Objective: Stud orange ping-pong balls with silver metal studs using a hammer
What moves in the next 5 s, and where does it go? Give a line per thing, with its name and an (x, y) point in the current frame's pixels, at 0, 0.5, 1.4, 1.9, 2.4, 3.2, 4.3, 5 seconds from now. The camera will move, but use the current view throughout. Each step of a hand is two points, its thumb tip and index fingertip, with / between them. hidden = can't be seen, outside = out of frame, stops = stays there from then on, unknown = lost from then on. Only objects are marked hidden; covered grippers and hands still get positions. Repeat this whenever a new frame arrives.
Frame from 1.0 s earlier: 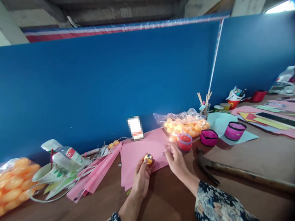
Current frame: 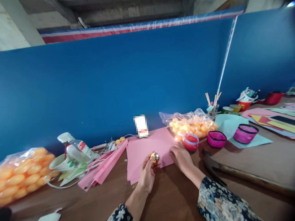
claw hammer with wooden handle: (236, 173) (236, 173) (236, 173) (236, 173) (236, 173) (236, 173) (236, 173) (218, 181)
left hand: (153, 157)/(154, 152) (149, 156)/(155, 154) (154, 158)/(154, 151) (155, 159)/(155, 152) (153, 158)/(154, 152) (154, 158)/(154, 151) (155, 158)/(154, 152) (161, 162)/(154, 153)
right hand: (171, 152)/(171, 155) (174, 153)/(173, 154) (160, 161)/(159, 154) (160, 161)/(158, 155) (161, 161)/(159, 153) (160, 162)/(157, 154) (197, 166)/(192, 153) unknown

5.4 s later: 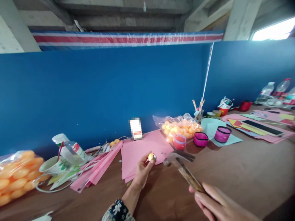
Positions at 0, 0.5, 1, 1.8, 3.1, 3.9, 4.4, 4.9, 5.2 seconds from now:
claw hammer with wooden handle: (188, 176) (173, 170) (174, 167) (171, 171) (171, 169) (170, 171) (171, 171) (174, 169) (173, 169)
left hand: (153, 160)/(151, 152) (152, 159)/(152, 153) (149, 157)/(149, 151) stops
right hand: (201, 193)/(193, 193) (181, 192)/(175, 180) (177, 177)/(173, 177) (174, 180)/(170, 181) (173, 180)/(170, 184) (173, 181)/(172, 189) (172, 182)/(171, 187) (176, 179)/(174, 185) (174, 179)/(173, 188)

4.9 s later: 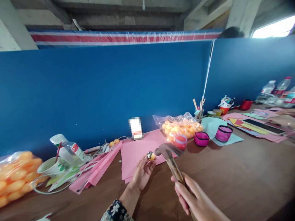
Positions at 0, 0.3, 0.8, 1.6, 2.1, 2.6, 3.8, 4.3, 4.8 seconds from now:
claw hammer with wooden handle: (175, 169) (173, 169) (170, 171) (172, 169) (174, 166) (175, 167) (221, 168) (220, 166) (218, 164)
right hand: (177, 180)/(175, 186) (175, 180)/(174, 189) (173, 181)/(173, 189) (174, 179)/(173, 187) (177, 179)/(176, 186) (177, 180)/(173, 184) (226, 173)/(222, 168) unknown

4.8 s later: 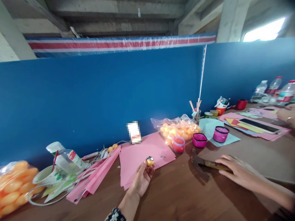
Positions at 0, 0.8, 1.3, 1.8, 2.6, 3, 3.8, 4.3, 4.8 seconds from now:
orange ping-pong ball with silver studs: (150, 161) (150, 161) (149, 161) (144, 159) (146, 159) (145, 159) (144, 160) (145, 160) (143, 158)
left hand: (147, 162)/(149, 162) (146, 162)/(149, 161) (146, 161)/(149, 160) (142, 160)/(144, 157) (143, 160)/(143, 154) (142, 160)/(146, 158) (142, 159)/(146, 158) (144, 161)/(143, 154) (141, 159)/(140, 154)
right hand: (220, 169)/(216, 163) (165, 158)/(163, 159) (156, 157)/(155, 160) (159, 153)/(155, 153) (158, 157)/(157, 159) (159, 157)/(158, 159) (158, 157)/(157, 159) (158, 156)/(157, 158) (154, 157)/(152, 157)

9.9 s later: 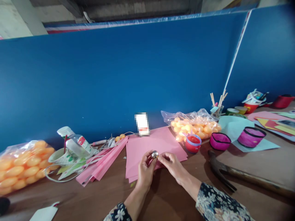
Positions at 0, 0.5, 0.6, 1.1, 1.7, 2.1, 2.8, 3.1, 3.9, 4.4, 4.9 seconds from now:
left hand: (156, 159)/(153, 151) (157, 159)/(153, 151) (156, 159)/(153, 151) (157, 158)/(154, 151) (153, 157)/(155, 152) (152, 157)/(155, 153) (154, 157)/(161, 155) (161, 161)/(163, 155) (155, 158)/(159, 155) (159, 159)/(158, 154) (157, 159)/(159, 152)
right hand: (159, 156)/(158, 160) (159, 156)/(159, 160) (159, 156)/(159, 160) (160, 155)/(160, 158) (157, 162)/(157, 153) (157, 162)/(156, 153) (159, 162)/(156, 153) (161, 162)/(158, 150) (159, 161)/(158, 152) stops

